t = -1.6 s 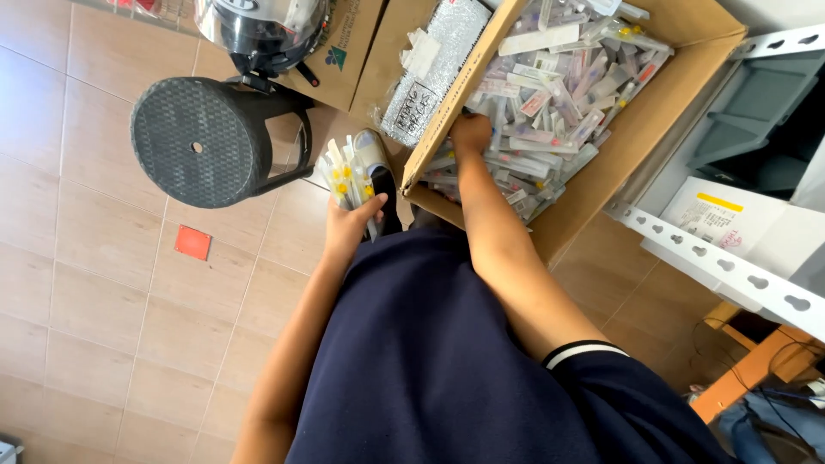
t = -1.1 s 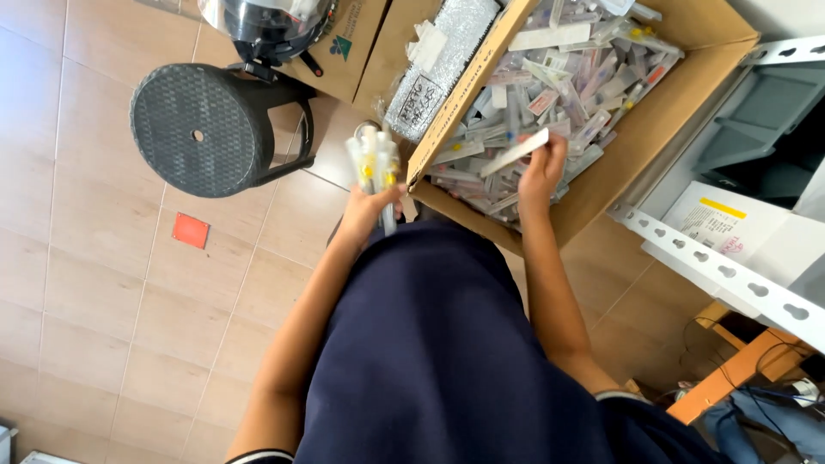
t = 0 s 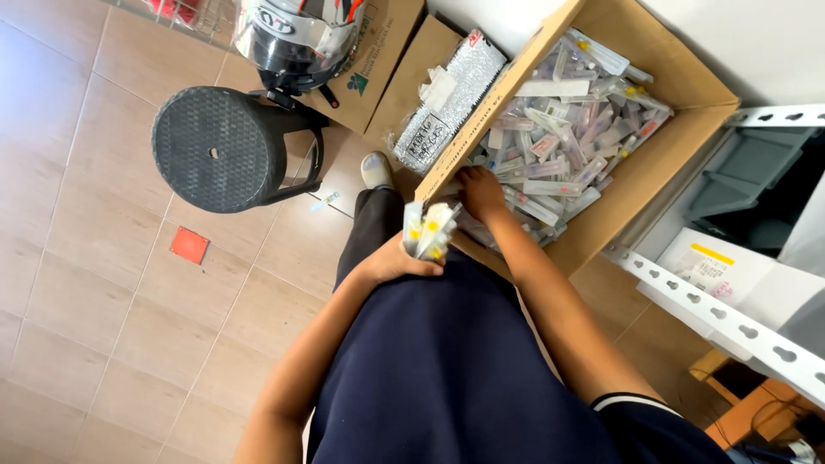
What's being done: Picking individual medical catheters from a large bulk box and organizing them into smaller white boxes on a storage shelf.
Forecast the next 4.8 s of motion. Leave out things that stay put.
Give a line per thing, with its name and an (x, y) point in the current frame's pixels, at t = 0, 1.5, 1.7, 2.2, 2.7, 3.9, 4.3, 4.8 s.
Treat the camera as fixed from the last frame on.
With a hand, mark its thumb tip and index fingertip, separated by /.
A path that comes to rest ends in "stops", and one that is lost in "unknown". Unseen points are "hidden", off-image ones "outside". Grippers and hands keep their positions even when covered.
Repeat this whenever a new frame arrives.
bundle of yellow-capped catheter packets: (429, 232) (398, 252) (362, 257) (238, 317) (237, 335) (272, 258) (349, 267) (448, 276)
yellow-capped catheter packet: (325, 201) (325, 201) (325, 201) (325, 201) (325, 201) (331, 235) (389, 289) (459, 294)
yellow-capped catheter packet: hidden (468, 191) (492, 209) (255, 303) (225, 324) (288, 251) (370, 276) hidden
left hand: (438, 268)/(442, 245) (413, 278)/(408, 261) (386, 283)/(385, 265) (271, 327)/(276, 306) (248, 325)/(252, 313) (290, 261)/(288, 253) (365, 289)/(368, 271) (462, 329)/(475, 285)
right hand: (462, 190)/(456, 171) (471, 200)/(471, 187) (490, 214)/(497, 214) (290, 322)/(272, 322) (237, 334)/(224, 324) (314, 230)/(307, 225) (374, 285)/(364, 276) (460, 319)/(481, 292)

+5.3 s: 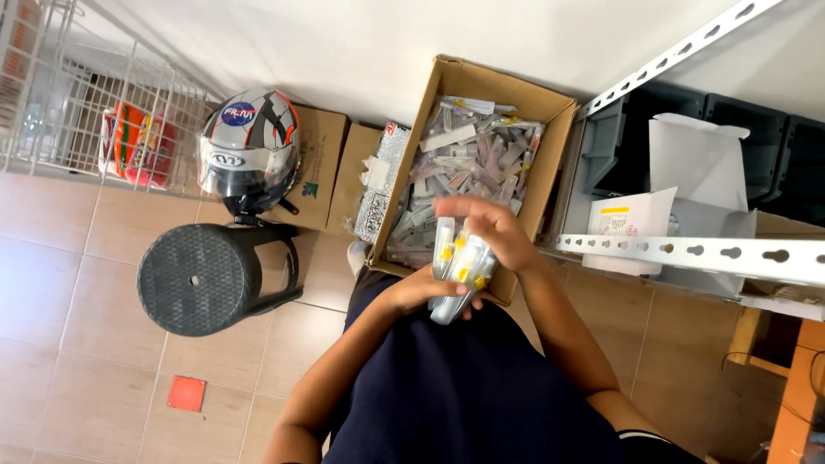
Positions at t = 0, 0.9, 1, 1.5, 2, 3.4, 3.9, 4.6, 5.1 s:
bundle of yellow-capped catheter packets: (460, 268) (387, 193) (375, 192) (375, 190) (374, 185) (369, 213) (362, 216) (345, 217) (339, 226)
left hand: (463, 291)/(478, 277) (385, 201)/(411, 186) (373, 197)/(396, 185) (373, 191)/(394, 179) (391, 194)/(392, 176) (383, 217)/(384, 198) (375, 218)/(379, 200) (360, 221)/(367, 205) (357, 235)/(361, 213)
right hand: (471, 216)/(449, 206) (481, 114)/(481, 95) (476, 114)/(488, 90) (476, 124)/(489, 109) (487, 173)/(486, 177) (485, 169)/(492, 148) (506, 167)/(515, 157) (415, 191)/(430, 195) (419, 201)/(429, 195)

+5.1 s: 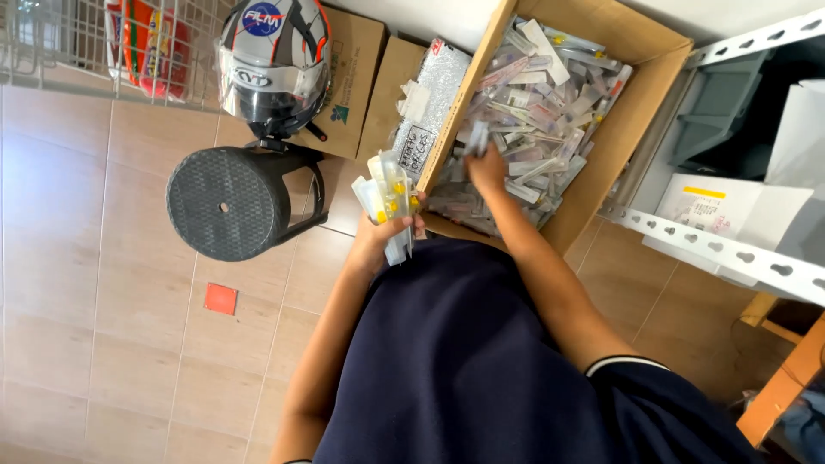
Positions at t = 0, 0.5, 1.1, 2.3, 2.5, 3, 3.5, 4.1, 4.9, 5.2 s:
bundle of yellow-capped catheter packets: (389, 204) (474, 199) (476, 184) (437, 186) (439, 193) (448, 194) (433, 203) (427, 206) (438, 178) (451, 172)
yellow-capped catheter packet: (477, 139) (490, 243) (495, 237) hidden hidden hidden hidden hidden hidden hidden
yellow-capped catheter packet: hidden hidden hidden hidden hidden hidden hidden (573, 91) (561, 114) (518, 160)
white-backed yellow-capped catheter packet: hidden hidden hidden hidden hidden hidden hidden (577, 128) (540, 183) (495, 226)
left hand: (410, 218)/(413, 188) (485, 225)/(501, 190) (481, 205)/(498, 188) (447, 219)/(459, 185) (450, 223)/(459, 187) (458, 229)/(470, 194) (446, 237)/(456, 198) (439, 241)/(452, 208) (461, 205)/(453, 171) (476, 201)/(471, 164)
right hand: (467, 155)/(478, 149) (501, 231)/(499, 232) (501, 226)/(488, 209) (567, 117)/(598, 114) (572, 118)/(593, 116) (525, 146)/(535, 130) (561, 129)/(572, 134) (569, 116)/(586, 98) (532, 150)/(540, 128) (485, 189)/(485, 163)

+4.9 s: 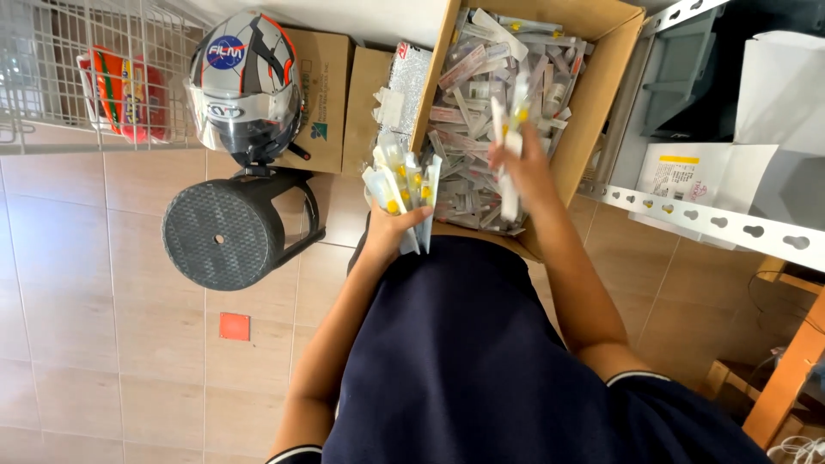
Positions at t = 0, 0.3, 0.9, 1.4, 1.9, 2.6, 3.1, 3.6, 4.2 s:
bundle of yellow-capped catheter packets: (404, 191) (412, 184) (426, 181) (467, 215) (451, 300) (488, 353) (633, 348) (705, 324) (757, 288)
yellow-capped catheter packet: (518, 110) (475, 164) (467, 174) (489, 211) (468, 304) (500, 358) (644, 354) (717, 322) (781, 276)
white-backed yellow-capped catheter packet: (508, 180) (461, 232) (457, 245) (505, 284) (515, 367) (547, 403) (799, 266) (771, 196) outside
left hand: (429, 214)/(418, 182) (441, 210)/(431, 174) (450, 218)/(450, 181) (489, 249)/(478, 201) (468, 333)/(470, 282) (495, 387)/(501, 340) (636, 385)/(642, 340) (716, 355)/(708, 309) (781, 310)/(776, 276)
right hand: (495, 149)/(501, 125) (446, 198)/(446, 170) (452, 209)/(454, 180) (480, 264)/(490, 205) (504, 336)/(506, 282) (539, 406)/(527, 377) (765, 268)/(792, 258) (753, 196)/(770, 196) (788, 278)/(784, 261)

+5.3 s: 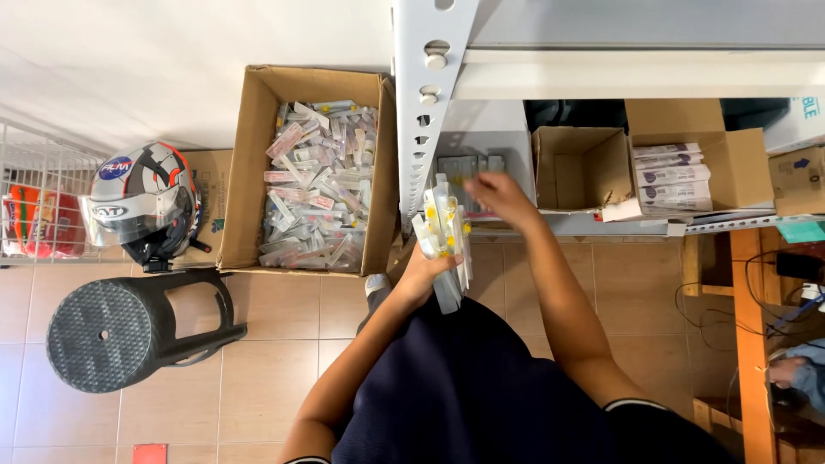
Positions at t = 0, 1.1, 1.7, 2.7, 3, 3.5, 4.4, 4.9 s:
bundle of yellow-capped catheter packets: (443, 240) (433, 244) (455, 239) (458, 231) (455, 236) (455, 244) (470, 260) (459, 258)
yellow-capped catheter packet: hidden hidden (482, 198) (497, 152) (482, 159) (467, 166) hidden hidden
yellow-capped catheter packet: hidden hidden hidden (475, 234) (472, 234) (474, 251) hidden hidden
left hand: (459, 261)/(457, 229) (448, 264)/(450, 237) (467, 249)/(481, 226) (465, 227)/(475, 219) (463, 227)/(474, 220) (463, 244)/(474, 234) (481, 240)/(487, 242) (477, 243)/(478, 235)
right hand: (467, 187)/(476, 200) (447, 184)/(466, 183) (501, 190)/(477, 187) (494, 151)/(492, 157) (473, 167)/(478, 171) (467, 172)/(478, 173) (460, 160)/(458, 172) (479, 161)/(474, 174)

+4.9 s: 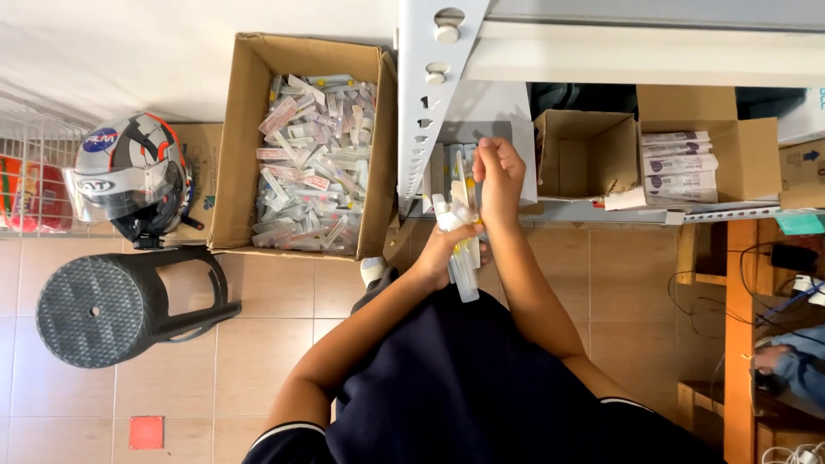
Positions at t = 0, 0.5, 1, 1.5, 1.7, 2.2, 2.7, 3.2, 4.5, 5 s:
bundle of yellow-capped catheter packets: (458, 242) (450, 224) (428, 233) (425, 235) (428, 227) (421, 225) (412, 229) (446, 252) (423, 255) (413, 248)
yellow-capped catheter packet: hidden (469, 219) (514, 142) (464, 164) hidden hidden hidden hidden hidden hidden
white-backed yellow-capped catheter packet: hidden (457, 176) (435, 196) (434, 197) (441, 191) (434, 187) (430, 196) (462, 198) hidden (452, 157)
left hand: (478, 227)/(478, 219) (468, 230)/(467, 212) (449, 241)/(437, 212) (445, 244)/(435, 215) (447, 238)/(435, 207) (440, 240)/(437, 213) (428, 246)/(418, 208) (467, 247)/(473, 231) (435, 255)/(440, 222) (426, 250)/(427, 216)
right hand: (483, 142)/(477, 154) (476, 225)/(472, 206) (507, 145)/(515, 142) (461, 161)/(475, 162) (449, 164)/(454, 160) (468, 148)/(480, 145) (449, 163)/(445, 155) (470, 199)/(456, 182) (448, 182)/(435, 170) (460, 162)/(458, 147)

